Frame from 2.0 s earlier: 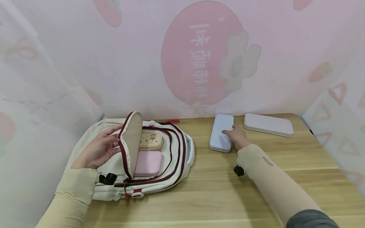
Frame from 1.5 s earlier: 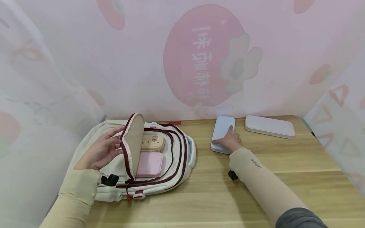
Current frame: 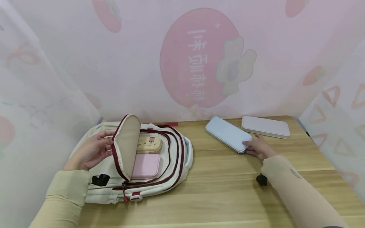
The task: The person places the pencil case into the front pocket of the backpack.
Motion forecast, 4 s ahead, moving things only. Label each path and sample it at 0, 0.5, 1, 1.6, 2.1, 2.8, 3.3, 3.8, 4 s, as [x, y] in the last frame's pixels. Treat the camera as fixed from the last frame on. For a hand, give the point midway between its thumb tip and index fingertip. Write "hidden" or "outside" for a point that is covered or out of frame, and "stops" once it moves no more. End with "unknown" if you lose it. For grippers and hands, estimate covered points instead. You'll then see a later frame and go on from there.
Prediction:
light blue pencil case: [229, 134] [231, 132] [234, 132] [234, 131] [229, 133] [220, 134] [213, 134] [203, 136] [200, 136]
right hand: [242, 138] [243, 135] [248, 133] [249, 132] [246, 131] [237, 130] [229, 130] [220, 131] [217, 131]

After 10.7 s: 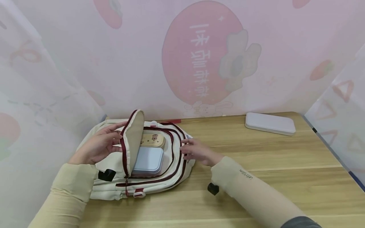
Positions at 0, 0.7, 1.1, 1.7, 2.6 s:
right hand: [175, 145] [211, 135] [230, 130] [255, 125] [284, 124]

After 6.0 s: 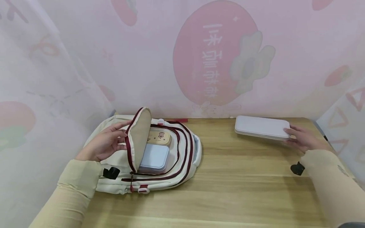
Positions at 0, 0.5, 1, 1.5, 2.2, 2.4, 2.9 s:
pale lilac pencil case: [262, 127] [254, 126] [247, 125] [239, 125] [232, 124] [228, 124] hidden
right hand: [279, 126] [269, 123] [262, 123] [254, 122] [247, 121] [243, 120] unknown

